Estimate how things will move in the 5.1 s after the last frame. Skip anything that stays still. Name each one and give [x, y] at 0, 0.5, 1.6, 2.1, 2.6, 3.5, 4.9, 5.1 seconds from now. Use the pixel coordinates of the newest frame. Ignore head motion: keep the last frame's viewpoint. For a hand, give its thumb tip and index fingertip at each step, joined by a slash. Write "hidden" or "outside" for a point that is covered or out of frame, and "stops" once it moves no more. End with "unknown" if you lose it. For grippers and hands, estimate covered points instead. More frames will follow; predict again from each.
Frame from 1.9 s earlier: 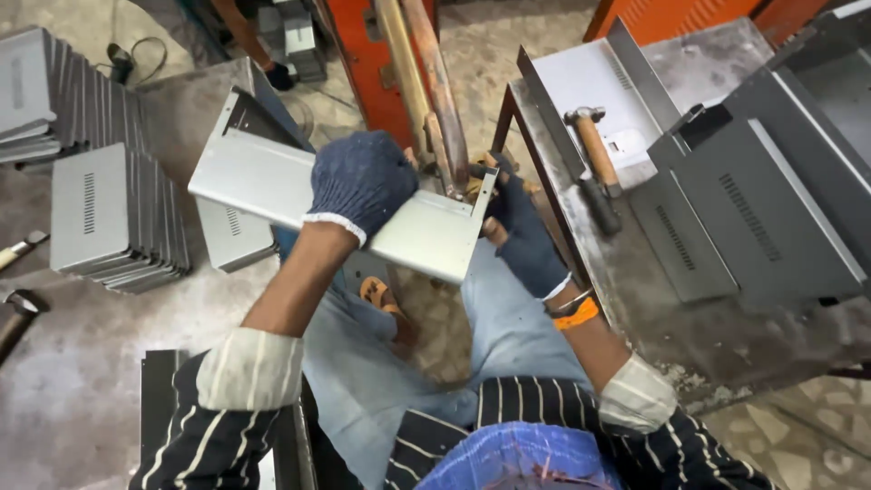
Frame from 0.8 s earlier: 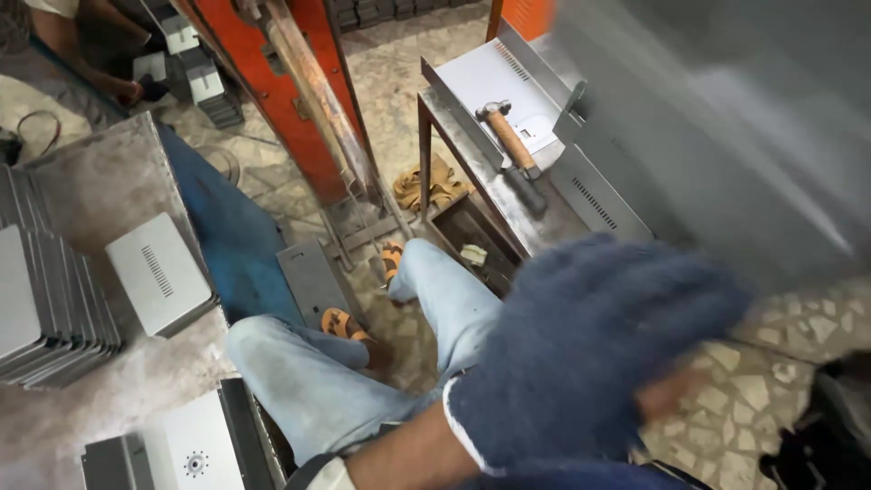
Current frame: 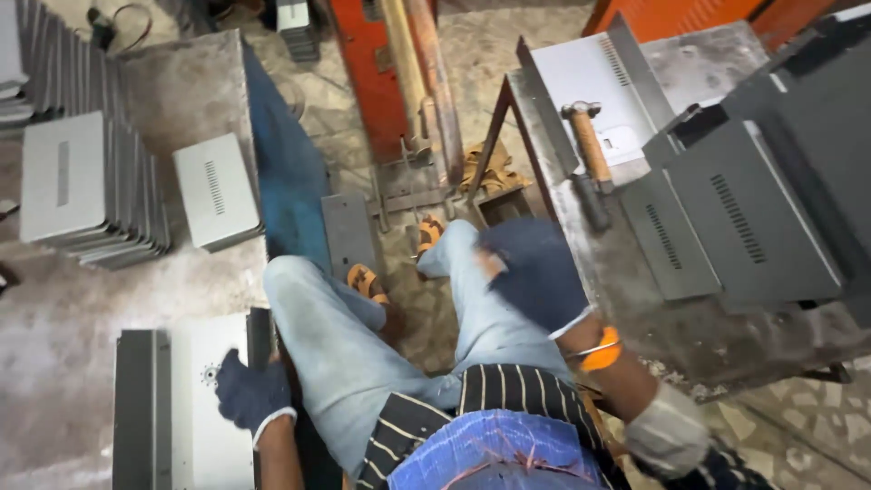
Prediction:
folded metal chassis with ring of holes: [197, 402] [208, 389] [531, 139] [521, 151] [481, 139] [471, 134] [469, 148] [471, 147]
small vented metal end panel: [216, 189] [216, 189] [216, 189] [216, 189] [202, 187] [206, 171] [370, 218] [374, 213]
left hand: [279, 354]/[248, 352] [243, 382]/[217, 376] [489, 281]/[459, 251] [481, 254]/[477, 229] [262, 197]/[244, 189] [201, 196]/[202, 198] [369, 221]/[408, 226] [376, 221]/[412, 214]
right hand: [488, 254]/[492, 244] [336, 379]/[283, 338] [611, 213]/[572, 201] [515, 228]/[512, 201] [496, 226]/[497, 206] [495, 221]/[488, 209] [484, 216]/[479, 202] [486, 211]/[479, 199]

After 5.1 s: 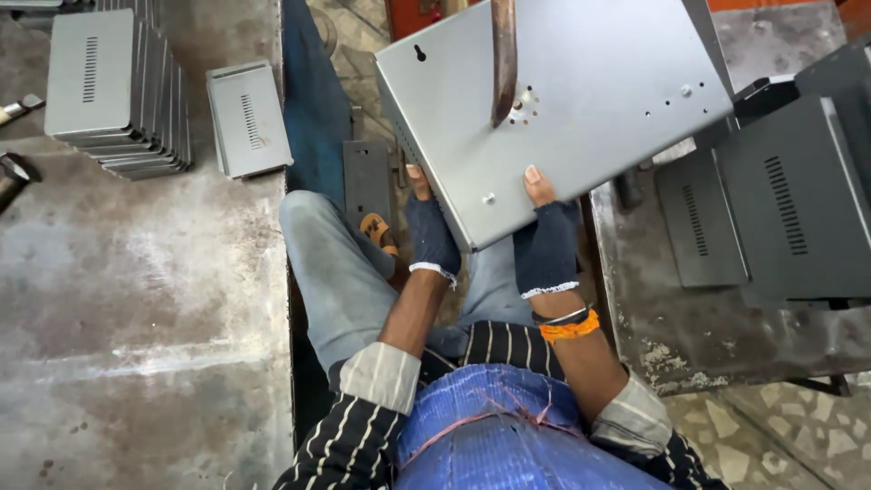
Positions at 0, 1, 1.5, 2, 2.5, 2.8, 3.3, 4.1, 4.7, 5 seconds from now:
folded metal chassis with ring of holes: [551, 102] [578, 24] [579, 33] [578, 15] [561, 27] [539, 41] [556, 22] [566, 29] [565, 26] [570, 22]
small vented metal end panel: [419, 163] [460, 55] [460, 60] [457, 50] [463, 102] [499, 153] [551, 132] [558, 125] [564, 117] [570, 109]
left hand: [412, 173]/[447, 171] [496, 160]/[434, 64] [493, 157]/[439, 65] [494, 155]/[442, 61] [437, 123]/[448, 98] [386, 105]/[395, 89] [431, 101]/[439, 72] [441, 99]/[455, 75] [446, 103]/[463, 81] [469, 106]/[469, 69]
right hand: [536, 179]/[528, 165] [557, 80]/[549, 69] [555, 75]/[541, 71] [555, 84]/[559, 67] [569, 104]/[574, 87] [603, 94]/[580, 81] [629, 61]/[613, 61] [647, 59]/[634, 60] [643, 66]/[622, 73] [650, 50]/[633, 58]

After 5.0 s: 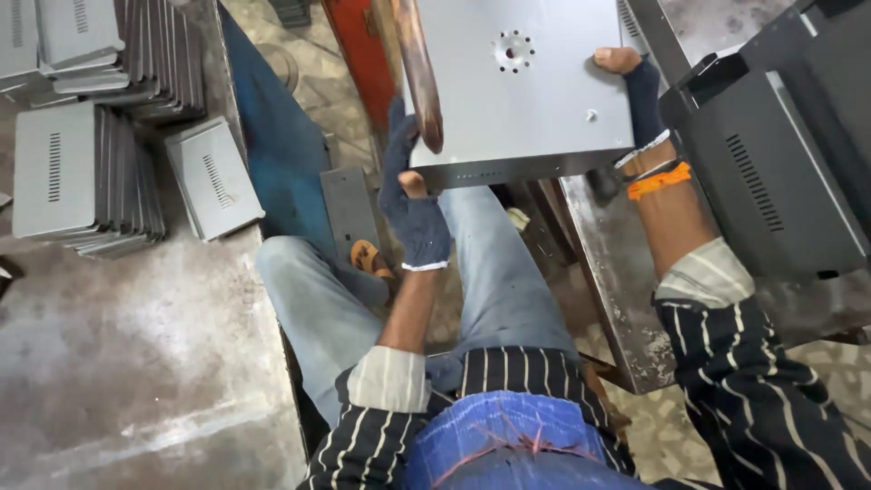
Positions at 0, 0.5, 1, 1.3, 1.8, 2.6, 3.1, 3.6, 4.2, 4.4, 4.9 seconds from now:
folded metal chassis with ring of holes: [514, 52] [516, 52] [480, 48] [461, 54] [419, 70] [402, 48] [481, 142] [535, 129] [554, 109] [566, 108] [565, 112]
small vented metal end panel: [514, 170] [531, 175] [489, 178] [471, 191] [422, 204] [389, 180] [409, 207] [415, 173] [421, 175] [429, 184] [432, 185]
left hand: [417, 165]/[413, 122] [468, 185]/[425, 143] [406, 187]/[370, 148] [383, 185]/[359, 157] [337, 192]/[337, 187] [306, 174]/[308, 150] [387, 169]/[346, 162] [424, 139]/[392, 85] [431, 182]/[401, 106] [443, 188]/[407, 112] [445, 190]/[411, 118]
right hand: [607, 59]/[591, 69] [609, 58]/[580, 64] [566, 70]/[554, 72] [548, 79]/[527, 76] [528, 84]/[492, 80] [488, 90]/[476, 84] [540, 139]/[577, 98] [467, 72]/[498, 91] [468, 89]/[506, 105] [470, 91]/[512, 109] [474, 95]/[513, 113]

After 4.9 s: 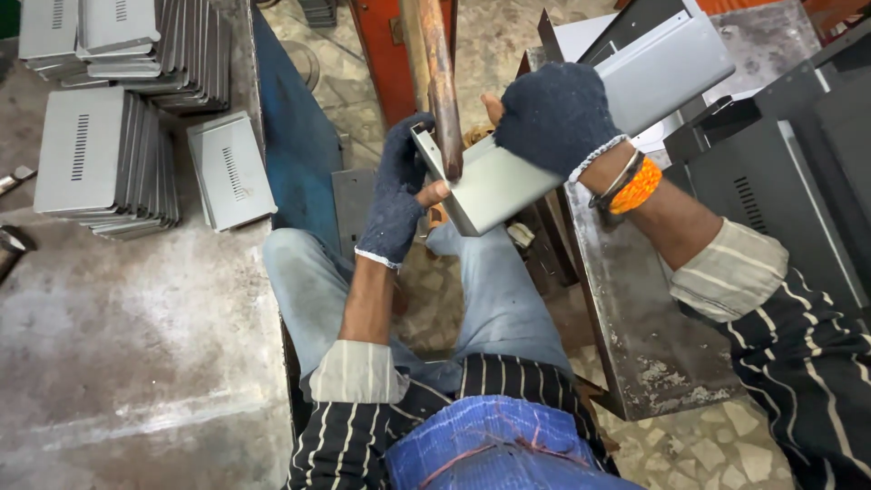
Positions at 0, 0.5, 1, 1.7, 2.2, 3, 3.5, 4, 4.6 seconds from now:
folded metal chassis with ring of holes: [572, 122] [571, 127] [565, 108] [574, 137] [457, 248] [314, 151] [309, 139] [318, 142] [317, 140]
small vented metal end panel: [441, 184] [441, 196] [429, 165] [442, 198] [457, 245] hidden hidden hidden hidden
left hand: [454, 188]/[426, 119] [445, 193]/[424, 127] [437, 148]/[422, 92] [369, 143]/[426, 122] [355, 235]/[373, 224] [386, 107]/[363, 119] [387, 104]/[369, 110] stops
right hand: [487, 101]/[522, 121] [484, 117]/[515, 132] [484, 85]/[508, 95] [486, 114]/[519, 126] [567, 205]/[558, 202] [454, 204]/[477, 119] [449, 192]/[473, 124] [453, 189]/[472, 127] [462, 184]/[476, 126]

